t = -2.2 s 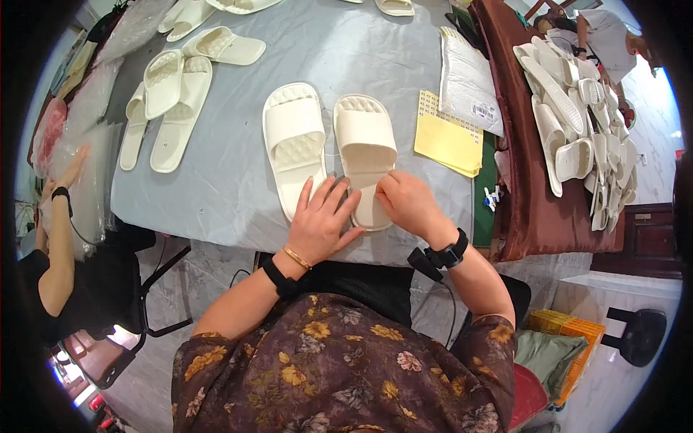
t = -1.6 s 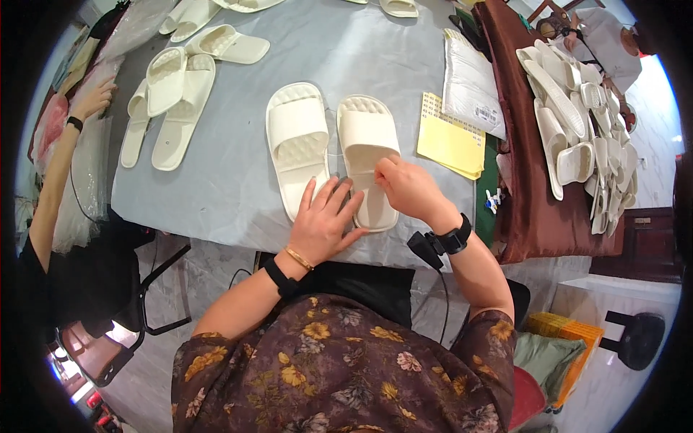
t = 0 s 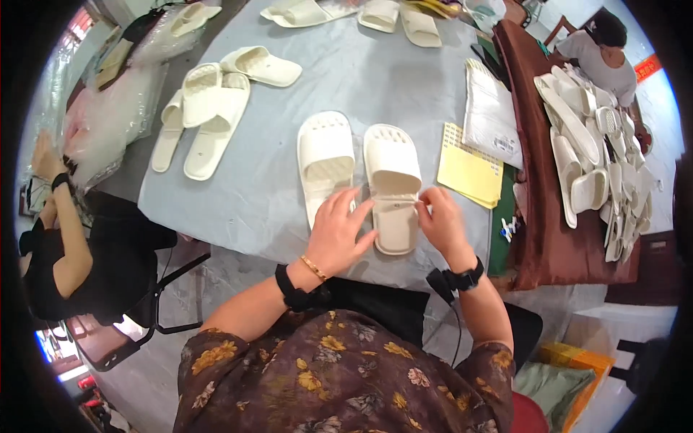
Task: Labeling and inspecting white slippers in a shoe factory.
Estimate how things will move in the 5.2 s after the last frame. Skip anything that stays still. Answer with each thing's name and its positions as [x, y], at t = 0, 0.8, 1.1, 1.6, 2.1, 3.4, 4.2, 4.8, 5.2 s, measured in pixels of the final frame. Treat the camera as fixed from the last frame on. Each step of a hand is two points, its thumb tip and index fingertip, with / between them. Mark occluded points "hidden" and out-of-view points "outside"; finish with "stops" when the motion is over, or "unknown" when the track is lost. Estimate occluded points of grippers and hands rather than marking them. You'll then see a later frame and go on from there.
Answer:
white slipper: [326, 166] [337, 145] [266, 112] [223, 114] [232, 126] stops
white slipper: [393, 184] [380, 173] [308, 132] [273, 120] stops
white slipper: [565, 176] [565, 176] [565, 176] [565, 176] [560, 170] [338, 161] [351, 187] [351, 174] [351, 174]
white slipper: [567, 119] [567, 119] [567, 119] [567, 119] [567, 119] [439, 185] [404, 184] stops
left hand: [373, 235]/[371, 203] [382, 183]/[364, 155] [306, 136]/[287, 120] [260, 159]/[250, 133] [309, 199]/[310, 177] [318, 184]/[315, 166] [343, 228]/[334, 207] [391, 234]/[396, 215] [392, 235]/[396, 214]
right hand: [418, 205]/[423, 199] [397, 226]/[402, 211] [518, 200]/[528, 190] [563, 194]/[573, 212] [565, 193]/[563, 194] [462, 218]/[462, 200] [417, 214]/[422, 198] [410, 204]/[412, 204] [411, 208]/[414, 203]

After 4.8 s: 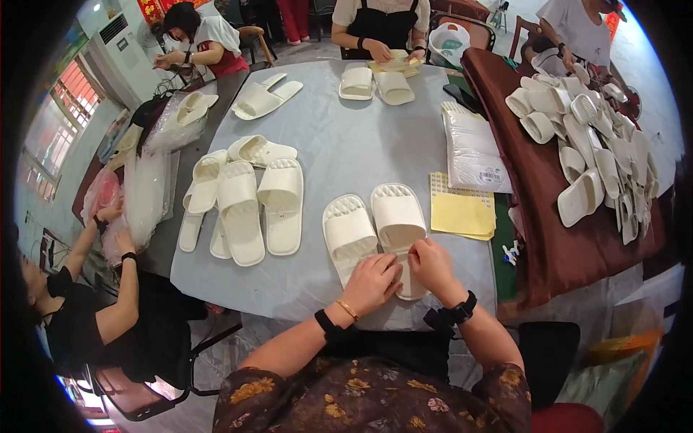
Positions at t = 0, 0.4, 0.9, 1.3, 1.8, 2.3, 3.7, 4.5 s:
left hand: [398, 284]/[399, 266] [399, 284]/[398, 266] [399, 276]/[396, 266] [400, 280]/[398, 274] [391, 277]/[392, 274] [374, 277]/[374, 278] [371, 267]/[374, 267] [369, 278]/[371, 271]
right hand: [412, 254]/[414, 253] [414, 257]/[416, 252] [413, 266]/[414, 265] [408, 270]/[408, 270] [401, 272]/[401, 272] [395, 274]/[393, 273] [385, 280]/[385, 283] [401, 281]/[401, 283]

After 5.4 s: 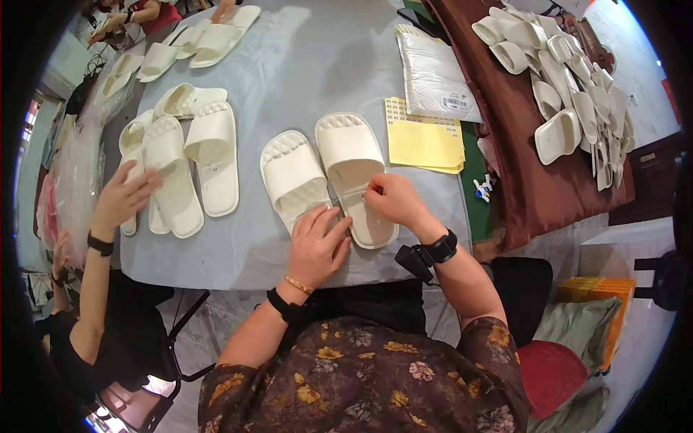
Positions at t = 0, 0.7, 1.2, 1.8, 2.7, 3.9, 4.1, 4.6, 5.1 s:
white slipper: [296, 182] [296, 182] [296, 182] [296, 182] [294, 179] [128, 168] stops
white slipper: [355, 175] [355, 175] [355, 175] [355, 175] [351, 179] [174, 143] stops
right hand: [367, 192]/[372, 193] [368, 194]/[376, 193] [369, 189]/[377, 187] [374, 190]/[379, 189] [394, 192]/[399, 193] [411, 172]/[414, 174] [411, 180]/[414, 183] [462, 176]/[459, 179] [546, 152]/[539, 151]

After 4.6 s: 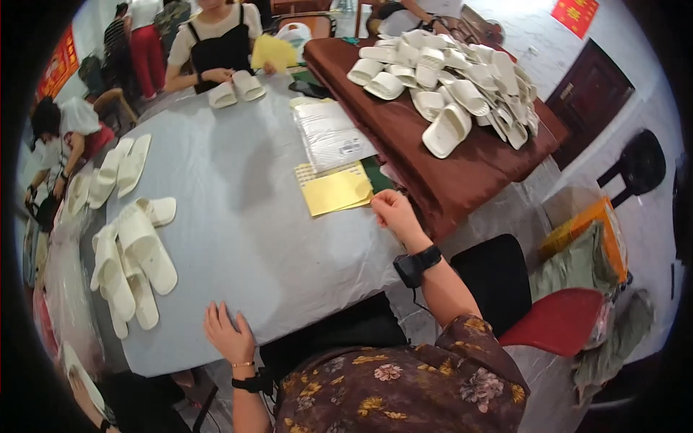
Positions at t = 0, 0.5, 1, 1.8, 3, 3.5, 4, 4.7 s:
white slipper: [428, 105] [428, 105] [428, 105] [428, 105] [288, 295] [286, 298] [250, 276] [247, 276]
white slipper: [447, 130] [445, 130] [440, 126] [462, 116] [302, 229] [299, 246] [293, 246] [291, 248]
left hand: [237, 317]/[221, 305] [233, 317]/[217, 306] [232, 314]/[217, 304] [234, 315]/[218, 304] [265, 301]/[228, 286] [278, 307]/[250, 278] [248, 277]/[220, 260] [256, 291]/[225, 275]
right hand: [373, 201]/[373, 204] [444, 147]/[440, 149] [431, 129]/[428, 133] [450, 120]/[448, 123] [341, 236]/[326, 233] [334, 255]/[327, 252] [327, 259]/[321, 246] [325, 259]/[321, 251]

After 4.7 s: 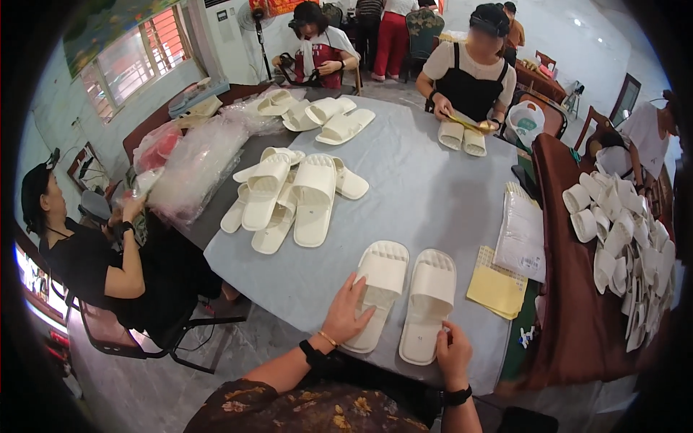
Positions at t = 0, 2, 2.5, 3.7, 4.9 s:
left hand: [372, 310]/[362, 278] [403, 351]/[414, 329] [404, 351]/[415, 328] unknown
right hand: [442, 333]/[445, 325] [421, 342]/[423, 337] [422, 335]/[426, 335] [422, 338]/[424, 338] [431, 321]/[431, 319]

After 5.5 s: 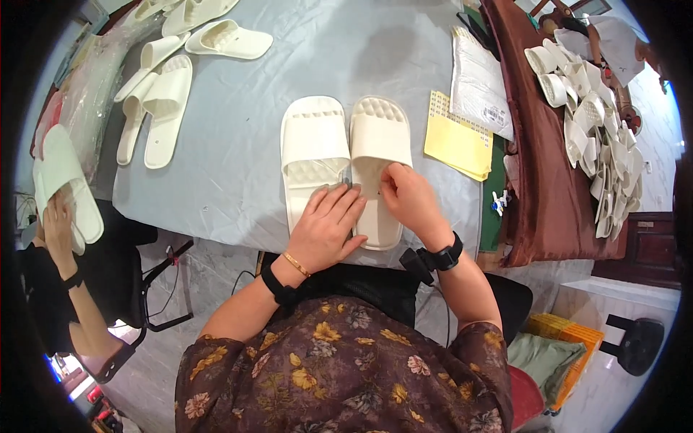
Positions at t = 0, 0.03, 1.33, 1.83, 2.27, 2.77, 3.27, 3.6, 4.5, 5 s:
white slipper: [316, 161] [316, 161] [237, 141] [205, 73] stops
white slipper: [380, 165] [380, 165] [310, 136] [228, 96] stops
right hand: [385, 185]/[387, 180] [385, 185]/[387, 181] [405, 197]/[407, 198] [413, 196]/[411, 194] [535, 206]/[542, 206] [514, 203]/[540, 203] [515, 200]/[540, 201] [519, 205]/[541, 205] [420, 271]/[422, 267] [421, 257]/[424, 254]

